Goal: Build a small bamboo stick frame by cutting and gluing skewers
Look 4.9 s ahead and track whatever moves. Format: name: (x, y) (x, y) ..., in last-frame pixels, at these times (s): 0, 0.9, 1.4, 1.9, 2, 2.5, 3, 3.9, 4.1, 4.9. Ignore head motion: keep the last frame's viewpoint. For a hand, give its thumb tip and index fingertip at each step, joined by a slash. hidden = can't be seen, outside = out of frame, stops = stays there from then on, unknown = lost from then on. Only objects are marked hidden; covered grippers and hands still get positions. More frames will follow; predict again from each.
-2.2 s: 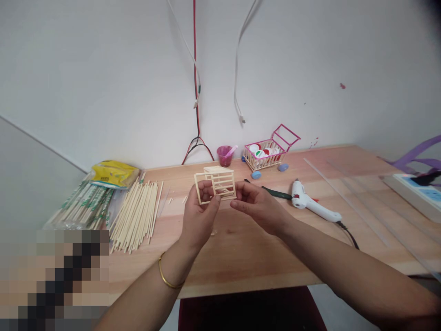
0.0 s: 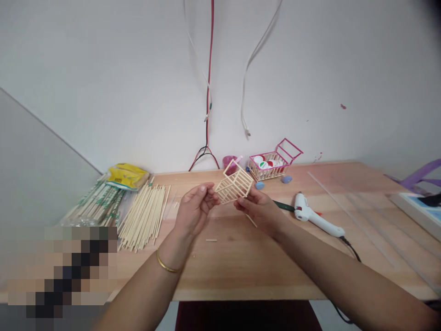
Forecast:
small bamboo stick frame: (233, 184) (235, 200) (229, 199) (228, 196) (228, 196) (228, 196) (228, 196) (228, 196) (228, 196) (225, 202)
left hand: (208, 187)/(212, 186) (218, 203)/(224, 191) (223, 205)/(231, 194) (227, 214)/(244, 206) (224, 212)/(245, 206) (226, 212)/(238, 202) (239, 219)/(237, 214) (228, 208)/(227, 224) (225, 206)/(226, 220) (211, 190)/(202, 183)
right hand: (238, 200)/(237, 194) (246, 218)/(254, 201) (245, 212)/(245, 204) (244, 209)/(237, 208) (244, 208)/(240, 209) (248, 201)/(251, 212) (240, 207)/(250, 212) (252, 197)/(255, 216) (247, 201)/(248, 209) (244, 218)/(245, 193)

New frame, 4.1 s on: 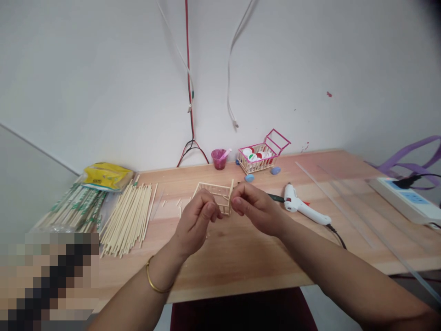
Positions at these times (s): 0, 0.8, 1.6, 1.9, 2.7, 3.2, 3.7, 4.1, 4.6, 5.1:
small bamboo stick frame: (214, 197) (214, 198) (221, 191) (223, 193) (214, 185) (222, 193) stops
left hand: (211, 204)/(213, 218) (199, 187)/(190, 179) (217, 213)/(201, 173) (217, 211)/(202, 179) (212, 204)/(195, 172) (216, 213)/(202, 175) (216, 216)/(204, 175) (216, 216)/(203, 175) (216, 212)/(202, 173) (217, 210)/(206, 175)
right hand: (235, 197)/(237, 205) (234, 212)/(234, 187) (238, 207)/(232, 186) (238, 206)/(231, 179) (238, 185)/(235, 189) (243, 182)/(237, 182) (244, 182)/(240, 183) (246, 183)/(238, 183) (244, 175)/(237, 179) (241, 183)/(243, 183)

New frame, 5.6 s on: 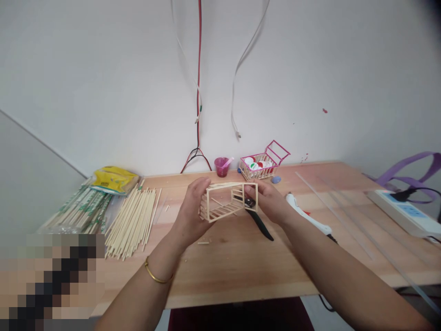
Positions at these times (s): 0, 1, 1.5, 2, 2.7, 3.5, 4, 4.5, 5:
small bamboo stick frame: (228, 200) (193, 178) (191, 174) (190, 171) (197, 175) (208, 178) (193, 174) (193, 174) (212, 181)
long cut bamboo stick: (223, 207) (223, 207) (209, 219) (212, 219) (217, 222) stops
left hand: (222, 214)/(212, 180) (178, 178)/(185, 177) (174, 177)/(182, 176) (170, 177)/(188, 177) (181, 184)/(203, 187) (188, 185)/(211, 189) (179, 185)/(210, 185) (180, 184)/(209, 185) (191, 187)/(222, 195)
right hand: (244, 187)/(246, 193) (232, 211)/(231, 211) (219, 223)/(217, 224) (219, 227)/(217, 227) (227, 203)/(228, 206) (247, 183)/(247, 192) (220, 217)/(217, 208) (239, 192)/(241, 197) (230, 203)/(226, 198)

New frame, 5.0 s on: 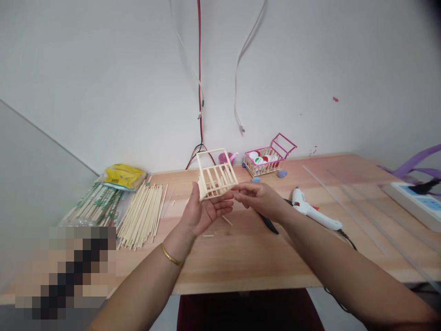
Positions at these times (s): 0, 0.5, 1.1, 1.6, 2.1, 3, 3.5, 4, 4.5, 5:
small bamboo stick frame: (216, 176) (221, 179) (198, 169) (207, 170) (223, 193) (233, 181) (228, 182) (226, 188) (222, 195) (222, 194)
left hand: (196, 182)/(226, 189) (198, 182)/(226, 189) (184, 179)/(213, 182) (187, 178)/(213, 184) (207, 192)/(210, 177) (177, 174)/(182, 182) (201, 183)/(202, 174) (210, 190)/(206, 183) (193, 180)/(195, 180) (228, 202)/(225, 188)
right hand: (235, 196)/(230, 192) (244, 184)/(250, 191) (247, 258)/(244, 268) (244, 280)/(238, 267) (251, 181)/(238, 180) (238, 195)/(245, 173) (236, 201)/(242, 173) (234, 198)/(244, 170) (232, 208)/(239, 174) (230, 217)/(227, 195)

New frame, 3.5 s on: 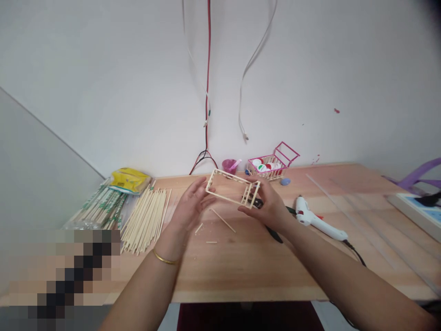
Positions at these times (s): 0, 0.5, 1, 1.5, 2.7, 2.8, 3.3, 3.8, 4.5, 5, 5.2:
small bamboo stick frame: (232, 188) (230, 194) (225, 201) (226, 200) (226, 200) (226, 200) (226, 200) (226, 200) (227, 202) (230, 201) (230, 198)
left hand: (206, 188)/(206, 179) (214, 195)/(210, 188) (197, 185)/(199, 186) (233, 208)/(230, 194) (229, 230)/(229, 234) (224, 228)/(225, 232) (193, 211)/(195, 213) (193, 206)/(195, 207) (216, 207)/(215, 190) (216, 203)/(215, 194) (214, 198)/(212, 185)
right hand: (240, 207)/(247, 180) (238, 204)/(248, 177) (236, 214)/(243, 180) (235, 223)/(231, 201) (262, 243)/(268, 235) (256, 250)/(265, 241) (251, 264)/(250, 266) (252, 268)/(255, 265) (245, 231)/(262, 225) (243, 215)/(244, 192) (245, 200)/(242, 190)

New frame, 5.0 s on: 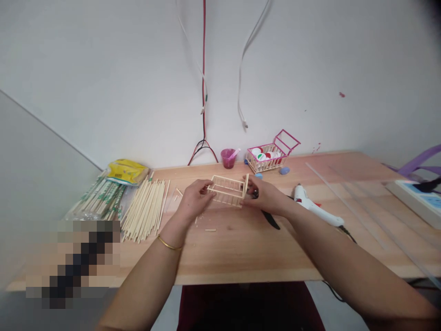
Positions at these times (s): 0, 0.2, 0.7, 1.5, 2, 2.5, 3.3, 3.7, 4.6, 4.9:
small bamboo stick frame: (228, 190) (228, 187) (227, 189) (227, 188) (236, 196) (233, 197) (231, 197) (231, 195) (230, 195) (222, 187)
left hand: (214, 193)/(213, 184) (212, 188)/(210, 175) (215, 192)/(211, 179) (217, 193)/(217, 192) (223, 198)/(229, 199) (223, 195)/(225, 193) (222, 202)/(219, 178) (223, 201)/(220, 177) unknown
right hand: (241, 204)/(242, 182) (243, 190)/(240, 180) (247, 176)/(246, 183) (244, 187)/(241, 180) (244, 183)/(239, 174) (244, 184)/(234, 179) (240, 189)/(234, 180) (239, 192)/(233, 180) (238, 197)/(237, 186) (241, 195)/(239, 190)

